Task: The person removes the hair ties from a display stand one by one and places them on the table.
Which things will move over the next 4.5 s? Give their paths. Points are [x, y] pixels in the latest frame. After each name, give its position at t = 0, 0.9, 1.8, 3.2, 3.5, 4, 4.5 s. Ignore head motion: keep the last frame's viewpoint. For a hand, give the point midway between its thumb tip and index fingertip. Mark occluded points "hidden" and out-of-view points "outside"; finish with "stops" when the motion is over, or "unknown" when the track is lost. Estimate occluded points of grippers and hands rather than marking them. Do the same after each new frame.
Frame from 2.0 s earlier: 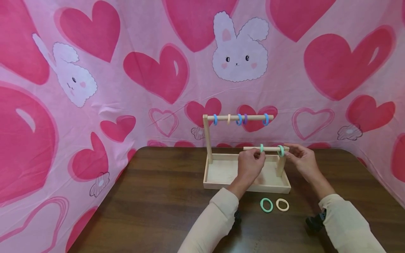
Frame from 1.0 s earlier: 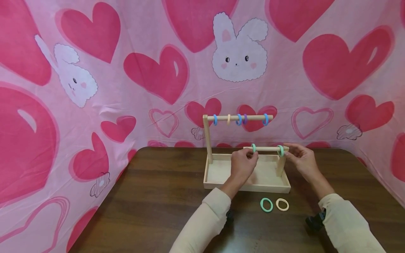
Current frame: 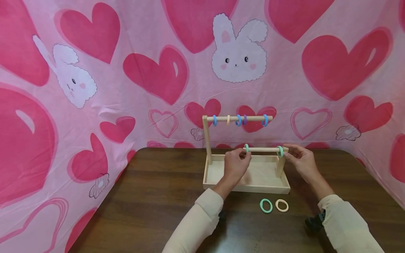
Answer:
green hair tie: [247, 148] [239, 148] [238, 150] [240, 161] [241, 167] [244, 174] [248, 186]
left hand: [251, 153] [243, 153] [238, 153] [240, 166] [241, 172] [242, 178] [247, 191]

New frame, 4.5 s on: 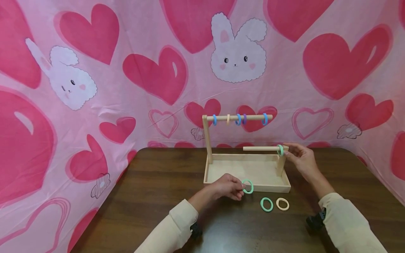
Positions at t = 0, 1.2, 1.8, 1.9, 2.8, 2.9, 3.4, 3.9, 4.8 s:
green hair tie: [247, 187] [251, 201] stops
left hand: [246, 192] [250, 207] [250, 207] [250, 207] [247, 205] [247, 204] [250, 195] [257, 189] [264, 176]

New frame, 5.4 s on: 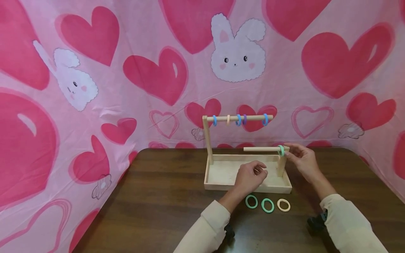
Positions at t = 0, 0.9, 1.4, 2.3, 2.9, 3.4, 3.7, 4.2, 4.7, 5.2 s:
green hair tie: [282, 150] [282, 150] [282, 150] [282, 151] [281, 150] [280, 149] [278, 149] [276, 150] [273, 149] [268, 149]
left hand: [268, 171] [278, 164] [283, 159] [288, 158] [285, 158] [284, 156] [282, 156] [279, 157] [276, 156] [272, 157]

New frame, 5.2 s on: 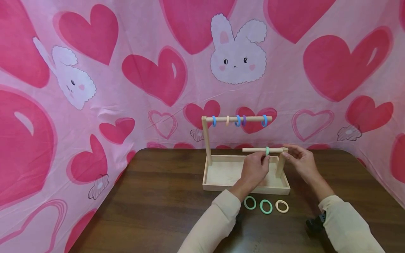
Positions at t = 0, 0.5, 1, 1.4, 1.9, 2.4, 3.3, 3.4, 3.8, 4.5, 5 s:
green hair tie: [267, 151] [265, 151] [260, 150] [255, 150] [251, 149] [247, 149] [240, 150] [239, 150] [239, 152] [235, 159] [235, 166]
left hand: [271, 158] [267, 158] [263, 156] [259, 156] [256, 155] [250, 155] [241, 154] [241, 155] [241, 156] [234, 163] [234, 171]

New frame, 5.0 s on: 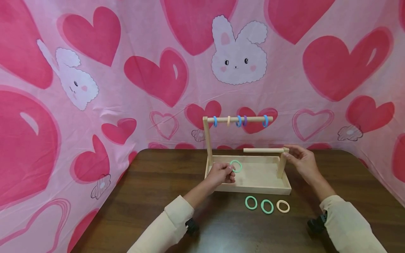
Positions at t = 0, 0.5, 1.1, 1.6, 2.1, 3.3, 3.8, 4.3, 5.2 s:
green hair tie: [236, 166] [237, 182] [235, 198] stops
left hand: [235, 171] [236, 186] [233, 204] [234, 206] [233, 203] [231, 174] [223, 151] [207, 126] [207, 117]

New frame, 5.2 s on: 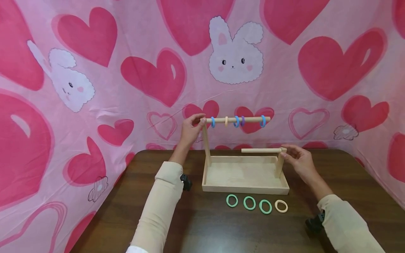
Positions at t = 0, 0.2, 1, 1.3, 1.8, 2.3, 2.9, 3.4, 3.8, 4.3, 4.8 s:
blue hair tie: [263, 121] [263, 121] [263, 121] [263, 121] [263, 121] [263, 121] [263, 121] [263, 121] [264, 120] [267, 119] [272, 117]
right hand: [282, 151] [283, 151] [282, 150] [282, 150] [282, 150] [278, 145] [269, 131] [265, 126] [265, 123] [268, 121] [273, 121]

